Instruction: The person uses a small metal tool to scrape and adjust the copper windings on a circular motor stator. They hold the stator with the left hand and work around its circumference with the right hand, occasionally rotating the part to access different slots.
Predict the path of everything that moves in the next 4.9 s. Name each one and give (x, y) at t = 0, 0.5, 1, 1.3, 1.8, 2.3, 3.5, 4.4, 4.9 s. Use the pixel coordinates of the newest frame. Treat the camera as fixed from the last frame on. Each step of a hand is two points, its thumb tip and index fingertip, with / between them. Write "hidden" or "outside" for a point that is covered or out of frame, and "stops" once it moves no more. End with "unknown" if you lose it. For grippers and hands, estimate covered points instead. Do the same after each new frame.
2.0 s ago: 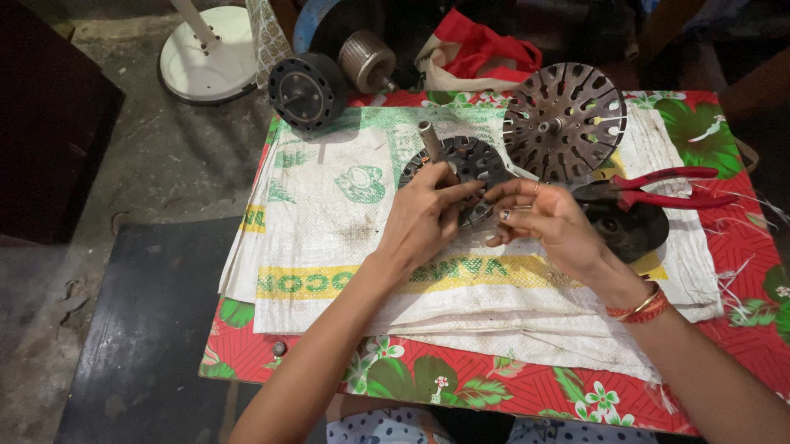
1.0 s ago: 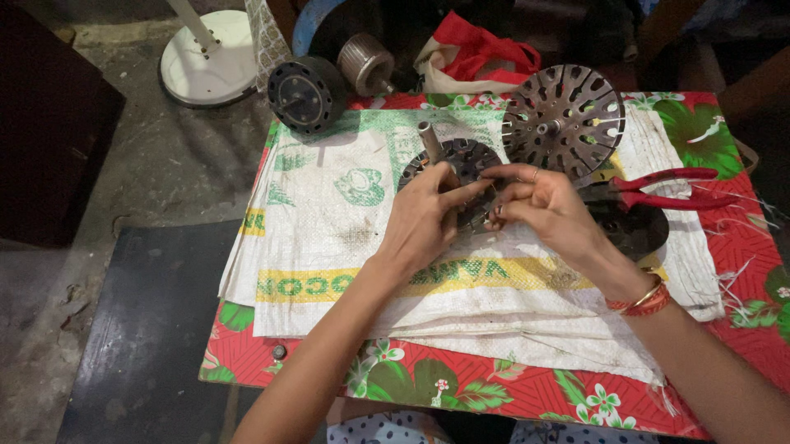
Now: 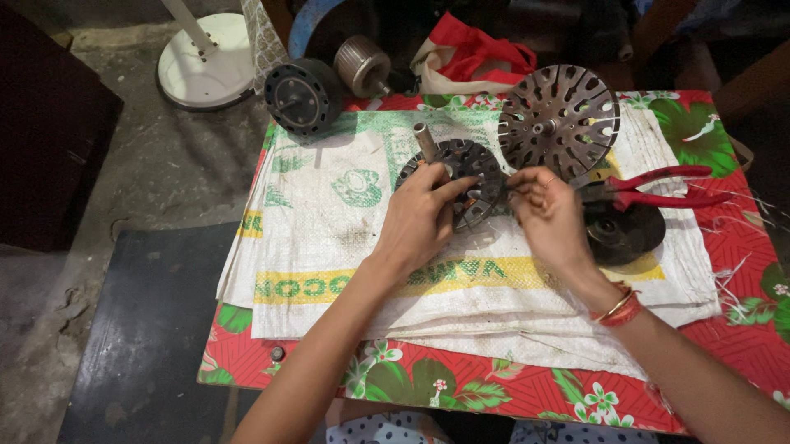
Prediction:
thin copper wire: (505, 189) (492, 207) (490, 219) (494, 215) (497, 202) (485, 186) (492, 210) (487, 219) (490, 221)
left hand: (446, 207)/(472, 177) (447, 208)/(471, 175) (446, 199)/(461, 181) (443, 202)/(462, 178) (446, 202)/(466, 182) (443, 207)/(470, 193) (445, 203)/(467, 182) (451, 207)/(439, 152) (440, 196)/(444, 163)
right hand: (511, 201)/(505, 184) (501, 211)/(493, 200) (504, 224)/(494, 221) (509, 218)/(498, 216) (527, 198)/(497, 201) (535, 189)/(488, 187) (504, 218)/(492, 203) (499, 226)/(486, 221) (515, 214)/(493, 226)

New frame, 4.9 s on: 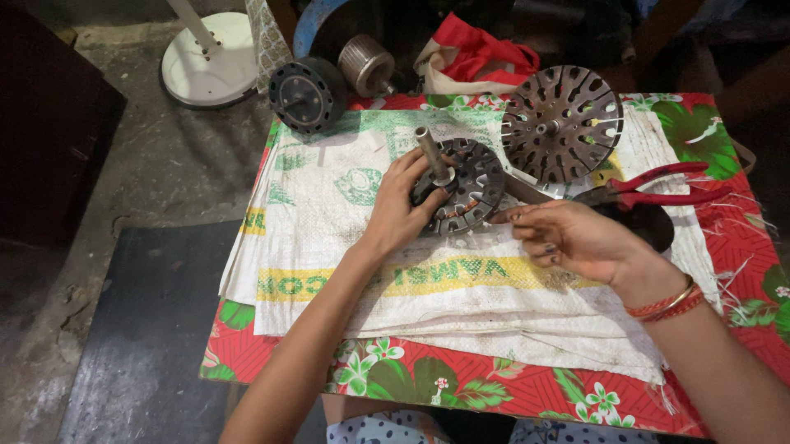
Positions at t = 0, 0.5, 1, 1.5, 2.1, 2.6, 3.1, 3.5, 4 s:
thin copper wire: (494, 221) (498, 215) (498, 200) (496, 198) (497, 189) (509, 192) (495, 218) stops
left hand: (443, 195)/(448, 163) (443, 195)/(446, 163) (445, 200)/(448, 164) (444, 199)/(450, 166) (477, 202)/(453, 168) (475, 201)/(448, 174) (461, 189)/(448, 166) stops
right hand: (519, 214)/(496, 226) (530, 208)/(499, 219) (512, 207)/(486, 193) (509, 207)/(481, 188) (511, 194)/(488, 187) (514, 198)/(511, 190) (502, 224)/(497, 212) (501, 227)/(498, 218) (505, 222)/(501, 213)

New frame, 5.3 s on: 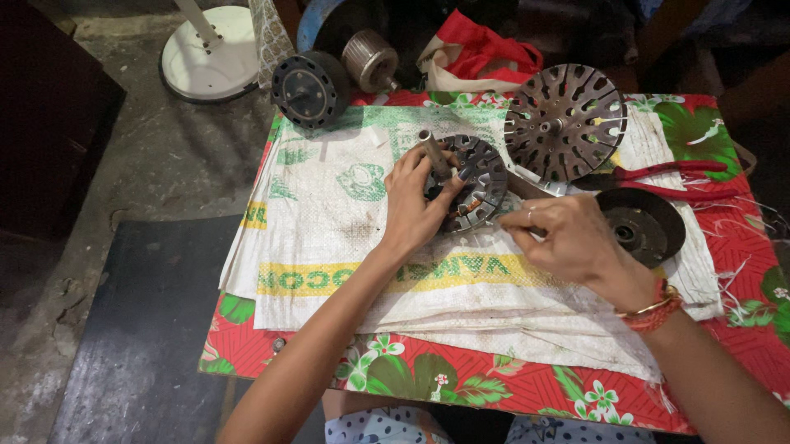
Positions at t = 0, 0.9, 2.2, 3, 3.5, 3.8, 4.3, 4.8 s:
thin copper wire: (496, 222) (496, 211) (510, 191) (495, 224) (501, 217) (499, 214) (492, 203) (496, 197)
left hand: (462, 182)/(453, 162) (465, 209)/(456, 165) (477, 202)/(453, 169) (461, 191)/(453, 168) (462, 190)/(453, 168) (465, 205)/(453, 170) (481, 220)/(452, 168) (480, 205)/(452, 168)
right hand: (518, 229)/(503, 224) (505, 217)/(484, 201) (520, 196)/(516, 188) (509, 230)/(503, 223) (513, 220)/(503, 219) (516, 217)/(507, 220) (526, 201)/(487, 203) (530, 197)/(494, 197)

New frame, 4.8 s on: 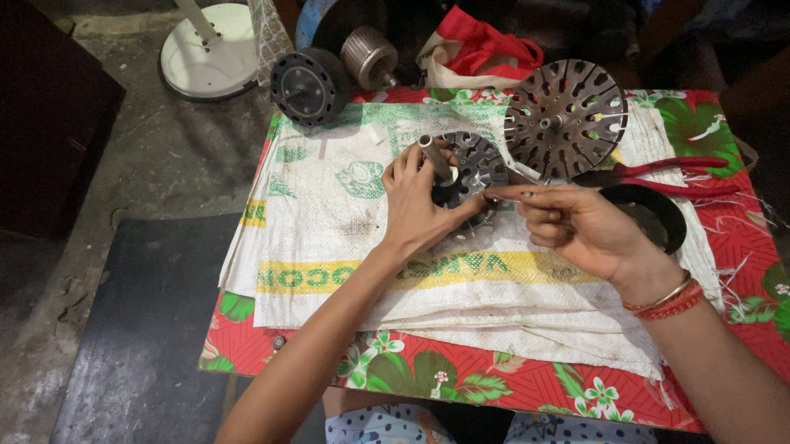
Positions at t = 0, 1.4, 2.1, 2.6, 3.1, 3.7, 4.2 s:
thin copper wire: (496, 195) (487, 231) (504, 224) (498, 212) (512, 189) (511, 185) (505, 186)
left hand: (480, 202)/(452, 165) (463, 193)/(451, 169) (463, 193)/(450, 167) (475, 219)/(451, 165) (482, 203)/(453, 171) stops
right hand: (530, 194)/(494, 195) (511, 241)/(496, 236) (530, 227)/(508, 223) (510, 221)/(488, 208) (521, 198)/(515, 187) (524, 190)/(518, 177) (526, 198)/(509, 183)

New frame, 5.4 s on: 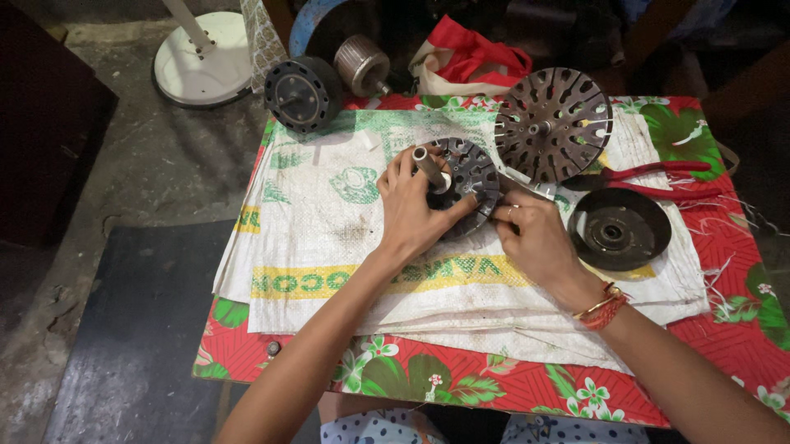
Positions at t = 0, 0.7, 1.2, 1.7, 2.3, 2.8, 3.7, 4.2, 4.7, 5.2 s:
thin copper wire: (491, 216) (483, 235) (483, 241) (496, 235) (490, 223) (492, 213) (503, 188) stops
left hand: (473, 204)/(445, 178) (473, 203)/(444, 176) (473, 204)/(444, 177) (469, 198)/(444, 176) (465, 202)/(445, 173) (459, 213)/(446, 167) (473, 209)/(446, 174) (473, 207)/(446, 175) (466, 204)/(447, 170) (468, 202)/(447, 173)
right hand: (502, 222)/(491, 213) (493, 239)/(486, 232) (495, 247)/(482, 238) (509, 243)/(492, 237) (504, 230)/(486, 224) (511, 218)/(486, 209) (515, 201)/(507, 184) stops

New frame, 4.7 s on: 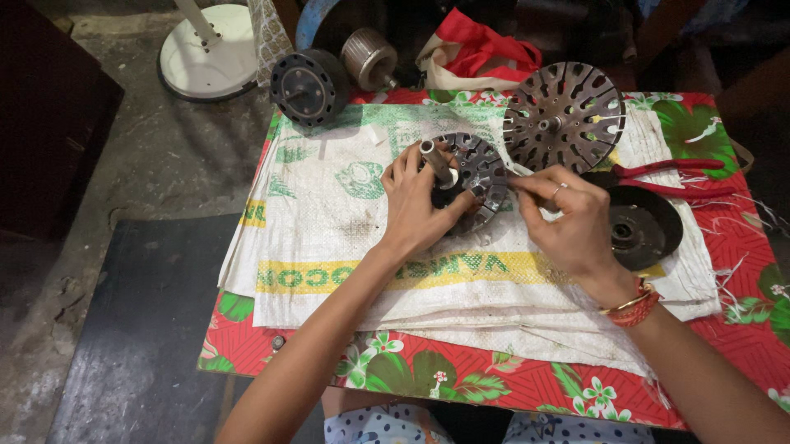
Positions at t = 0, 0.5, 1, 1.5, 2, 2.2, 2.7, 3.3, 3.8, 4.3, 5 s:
thin copper wire: (507, 183) (505, 183) (506, 191) (492, 221) (500, 220) (500, 220) (494, 214) (496, 202) (508, 187) (499, 189) (505, 192)
right hand: (521, 194)/(513, 178) (521, 197)/(513, 182) (519, 206)/(515, 191) (502, 229)/(495, 218) (514, 226)/(503, 220) (512, 225)/(501, 224) (507, 215)/(493, 217) (510, 211)/(488, 197) (516, 192)/(512, 183) (519, 201)/(501, 187) (511, 195)/(510, 178)

